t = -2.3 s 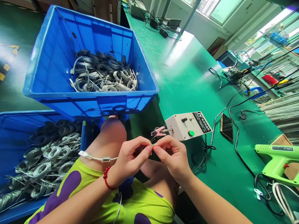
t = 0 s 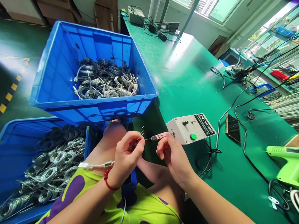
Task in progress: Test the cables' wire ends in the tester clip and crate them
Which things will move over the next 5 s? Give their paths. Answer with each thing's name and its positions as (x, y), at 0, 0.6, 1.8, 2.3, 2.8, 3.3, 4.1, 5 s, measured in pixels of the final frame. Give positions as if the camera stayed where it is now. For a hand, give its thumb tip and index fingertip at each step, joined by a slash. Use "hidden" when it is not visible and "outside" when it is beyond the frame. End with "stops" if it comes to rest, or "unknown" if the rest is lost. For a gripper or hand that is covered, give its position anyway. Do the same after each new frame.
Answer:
white USB cable with stripped wire ends: (108, 164) (110, 160) (107, 165) (105, 167) (104, 166) (102, 167) (105, 163) (107, 160)
left hand: (145, 139)/(143, 142) (147, 137)/(149, 138) (149, 140)/(148, 142) (148, 141)/(148, 142) (147, 140)/(147, 142) (143, 146)/(143, 147) (146, 144)/(146, 145) (148, 140)/(150, 139)
right hand: (166, 131)/(159, 151) (166, 132)/(158, 133) (167, 155)/(160, 149) (160, 147)/(157, 138) (158, 145)/(163, 131) (148, 157)/(143, 155) (164, 130)/(151, 144) (164, 129)/(153, 133)

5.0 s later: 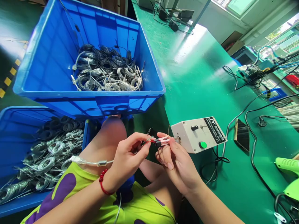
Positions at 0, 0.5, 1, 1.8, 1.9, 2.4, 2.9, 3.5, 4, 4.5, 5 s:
white USB cable with stripped wire ends: (102, 164) (97, 167) (93, 170) (102, 166) (103, 166) (103, 162) (105, 162) (103, 163) (100, 166) (96, 167) (100, 166)
left hand: (150, 143)/(153, 143) (150, 145)/(151, 145) (147, 146)/(148, 146) (149, 151)/(150, 153) (149, 150)/(150, 151) (151, 142)/(149, 143) (153, 137)/(150, 141) (153, 140)/(150, 143) (149, 143)/(147, 146) (144, 144)/(142, 146) (148, 158)/(150, 160)
right hand: (170, 133)/(156, 135) (156, 165)/(142, 166) (188, 150)/(176, 150) (152, 153)/(148, 158) (154, 148)/(150, 157) (168, 132)/(153, 135) (169, 132)/(153, 134) (158, 140)/(145, 147) (189, 147)/(183, 156) (157, 168)/(150, 174) (147, 163)/(150, 161)

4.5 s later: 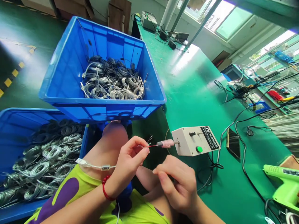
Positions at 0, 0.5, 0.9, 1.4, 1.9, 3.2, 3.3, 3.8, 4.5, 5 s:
white USB cable with stripped wire ends: (106, 167) (114, 165) (120, 166) (117, 166) (119, 166) (116, 160) (116, 159) (115, 158) (113, 160) (110, 164)
left hand: (150, 148)/(147, 150) (154, 160)/(156, 162) (158, 165)/(159, 169) (154, 166)/(155, 170) (157, 162)/(157, 166) (152, 143)/(151, 145) (153, 142)/(152, 145) (155, 144)/(154, 147) (155, 145)/(154, 147) (152, 144)/(149, 147)
right hand: (161, 169)/(156, 174) (153, 164)/(155, 163) (156, 163)/(158, 162) (154, 166)/(155, 168) (157, 164)/(157, 166) (171, 139)/(161, 139) (171, 139)/(161, 139) (171, 140)/(162, 138) (178, 160)/(175, 151) (175, 153)/(174, 140)

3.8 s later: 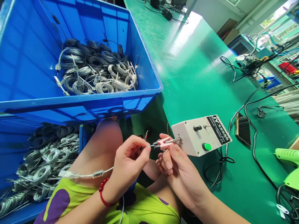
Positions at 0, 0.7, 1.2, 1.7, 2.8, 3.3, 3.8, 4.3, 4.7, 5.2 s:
white USB cable with stripped wire ends: (98, 174) (96, 176) (92, 182) (88, 184) (101, 175) (100, 177) (95, 185) (85, 193) (87, 192) (87, 195)
left hand: (151, 146)/(149, 150) (150, 148)/(149, 150) (147, 148)/(143, 151) (140, 147)/(138, 149) (152, 146)/(149, 150) (153, 148)/(150, 151) (152, 152)/(148, 154) (146, 168)/(147, 170) (150, 169)/(153, 174) (151, 181)/(156, 188)
right hand: (170, 140)/(159, 137) (180, 166)/(175, 157) (176, 156)/(174, 142) (159, 153)/(153, 154) (171, 135)/(153, 135) (171, 139)/(145, 154) (214, 143)/(195, 155) (147, 170)/(146, 173) (150, 175)/(151, 174) (151, 173)/(154, 175)

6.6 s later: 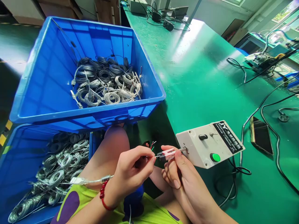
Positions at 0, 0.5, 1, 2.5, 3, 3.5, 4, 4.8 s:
white USB cable with stripped wire ends: (106, 179) (100, 183) (100, 189) (102, 211) (123, 205) (113, 189) (113, 176) (113, 176)
left hand: (154, 158)/(155, 160) (152, 159)/(154, 162) (150, 160)/(153, 162) (153, 191)/(151, 191) (160, 197)/(163, 196) (152, 165)/(154, 171) (152, 152)/(153, 158) (156, 155)/(159, 158)
right hand: (176, 146)/(160, 147) (174, 162)/(162, 191) (244, 159)/(222, 177) (152, 199)/(149, 193) (160, 179)/(165, 185) (174, 145)/(161, 163) (176, 145)/(159, 148) (174, 144)/(159, 144)

